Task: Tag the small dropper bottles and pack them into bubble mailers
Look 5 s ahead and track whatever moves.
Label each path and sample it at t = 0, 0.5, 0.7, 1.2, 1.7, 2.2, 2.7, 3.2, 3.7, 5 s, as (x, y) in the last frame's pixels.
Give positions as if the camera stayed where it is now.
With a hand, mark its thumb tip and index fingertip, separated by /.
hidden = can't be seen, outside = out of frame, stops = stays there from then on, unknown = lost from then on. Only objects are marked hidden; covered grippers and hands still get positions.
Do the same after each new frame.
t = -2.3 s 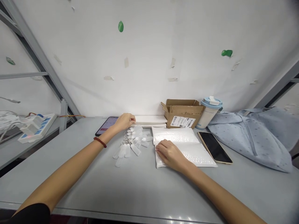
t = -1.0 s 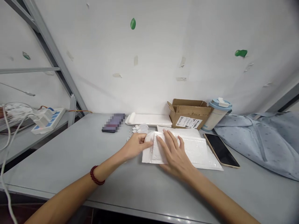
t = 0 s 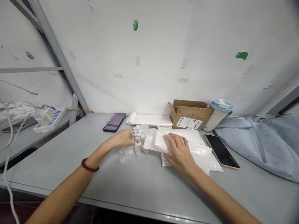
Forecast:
small clear dropper bottle: (134, 138) (135, 140) (130, 155) (133, 158) (147, 136) (151, 140) hidden hidden hidden hidden
small clear dropper bottle: hidden hidden hidden hidden hidden hidden (127, 146) (143, 131) (151, 139) hidden
small clear dropper bottle: (125, 157) (125, 157) (125, 157) (125, 157) (125, 157) (125, 157) (125, 157) (125, 157) hidden (143, 130)
left hand: (135, 144)/(134, 139) (138, 129)/(140, 130) (143, 131)/(143, 132) (139, 148)/(140, 147) (146, 133)/(146, 134) (147, 139)/(151, 141) (127, 146)/(129, 142) (140, 131)/(140, 128) (150, 139)/(150, 139) (142, 136)/(145, 129)

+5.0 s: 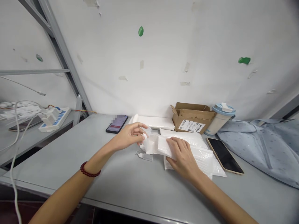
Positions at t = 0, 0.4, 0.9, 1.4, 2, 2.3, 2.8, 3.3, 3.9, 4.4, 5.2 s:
white bubble mailer: (180, 152) (180, 153) (180, 157) (180, 152) (185, 146) (185, 150) (191, 153) (187, 136) (188, 136) (186, 137) (187, 139)
white bubble mailer: (153, 122) (153, 122) (153, 122) (153, 122) (153, 122) (153, 122) (153, 122) (153, 122) (154, 121) (153, 119) (167, 130)
small clear dropper bottle: (147, 133) (152, 139) hidden hidden hidden hidden hidden hidden hidden hidden hidden
left hand: (145, 138)/(148, 131) (149, 139)/(149, 139) (152, 149)/(155, 154) (152, 139)/(150, 135) (152, 135)/(152, 148) (154, 151)/(163, 145) (159, 146)/(154, 154) (167, 132)/(163, 138) (150, 125)/(151, 124) (149, 120)/(151, 122) (154, 137)/(155, 136)
right hand: (171, 154)/(166, 141) (170, 154)/(166, 143) (170, 158)/(163, 146) (171, 153)/(167, 142) (176, 149)/(164, 141) (174, 150)/(164, 146) (172, 150)/(168, 141) (176, 144)/(172, 137) (185, 143)/(177, 142) (177, 143)/(175, 142) (179, 145)/(171, 132)

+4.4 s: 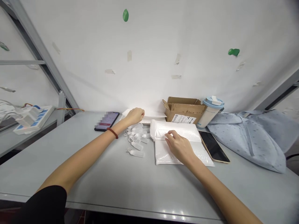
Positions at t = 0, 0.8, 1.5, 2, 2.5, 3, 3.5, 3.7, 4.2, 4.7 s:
white bubble mailer: (145, 114) (157, 126) (163, 134) (172, 149) (177, 147) stops
small clear dropper bottle: hidden hidden hidden hidden (132, 127) (147, 136) hidden hidden hidden hidden
small clear dropper bottle: hidden hidden hidden hidden hidden hidden (137, 127) (138, 127) (138, 128) (144, 134)
left hand: (141, 116)/(143, 118) (144, 133)/(145, 132) (141, 132)/(142, 132) (150, 138)/(144, 148) (129, 129)/(128, 131) (142, 136)/(142, 138) (134, 129)/(136, 128) (132, 129)/(133, 129) (133, 128)/(132, 129) (141, 130)/(139, 130)
right hand: (169, 138)/(167, 137) (170, 139)/(162, 127) (165, 144)/(159, 128) (159, 152)/(157, 132) (166, 145)/(160, 133) (166, 145)/(161, 133) (165, 146)/(160, 134) stops

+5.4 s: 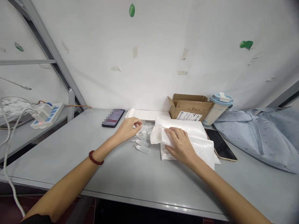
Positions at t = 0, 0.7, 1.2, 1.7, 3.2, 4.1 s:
white bubble mailer: (183, 143) (183, 143) (182, 145) (180, 146) (177, 137) (195, 143)
small clear dropper bottle: (141, 127) (144, 126) (156, 138) hidden hidden hidden
left hand: (142, 128)/(143, 126) (140, 129)/(139, 130) (154, 139)/(157, 138) (156, 139)/(160, 139) (153, 129)/(149, 142) (166, 144)/(163, 152)
right hand: (169, 144)/(165, 131) (170, 143)/(164, 132) (168, 145)/(163, 134) (168, 146)/(162, 134) (175, 139)/(164, 129) (174, 135)/(168, 134)

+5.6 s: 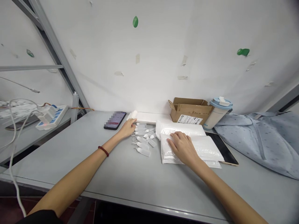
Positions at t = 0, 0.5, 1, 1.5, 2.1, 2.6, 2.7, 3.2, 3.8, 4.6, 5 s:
white bubble mailer: (150, 117) (134, 111) (158, 123) (183, 144) (181, 144) (183, 142) (185, 141) (186, 142) (185, 143) (188, 142) (185, 143)
small clear dropper bottle: hidden hidden hidden hidden hidden hidden (143, 146) (146, 137) (155, 134) hidden hidden
left hand: (134, 126)/(138, 120) (120, 109)/(116, 107) (135, 119)/(133, 117) (157, 141)/(160, 140) (157, 142)/(155, 144) (152, 135)/(147, 143) (150, 138)/(146, 144) (149, 142)/(148, 141) (154, 135)/(155, 133) (145, 130)/(146, 133) (147, 126)/(147, 129)
right hand: (169, 139)/(171, 138) (170, 139)/(171, 138) (166, 141)/(167, 128) (165, 146)/(171, 125) (168, 150)/(162, 133) (172, 143)/(166, 133) (173, 141)/(169, 131) (172, 140)/(170, 129) (171, 143)/(167, 132) (174, 139)/(172, 128) (172, 142)/(169, 130)

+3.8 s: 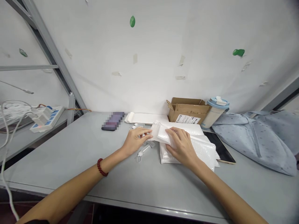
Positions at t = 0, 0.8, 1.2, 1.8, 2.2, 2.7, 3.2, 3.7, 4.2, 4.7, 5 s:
white bubble mailer: (184, 142) (186, 142) (183, 143) (182, 145) (182, 143) (182, 143) (181, 143) (180, 146) (178, 147) (174, 149) (172, 142)
small clear dropper bottle: hidden (148, 132) (149, 129) (152, 138) hidden hidden hidden hidden hidden hidden hidden
left hand: (153, 135)/(153, 133) (144, 130)/(145, 134) (145, 127)/(146, 130) (150, 137)/(149, 143) (140, 129)/(142, 127) (138, 125)/(142, 125) (140, 125)/(144, 125) (152, 142)/(157, 147) (153, 135)/(151, 138) (156, 142)/(148, 145) (155, 137)/(154, 138)
right hand: (169, 143)/(166, 132) (172, 139)/(170, 128) (170, 142)/(167, 130) (169, 146)/(163, 135) (168, 142)/(168, 130) (168, 142)/(169, 129) (168, 143)/(168, 130) (166, 147)/(164, 134) (166, 148)/(163, 134) (164, 154)/(157, 141) (171, 146)/(160, 137)

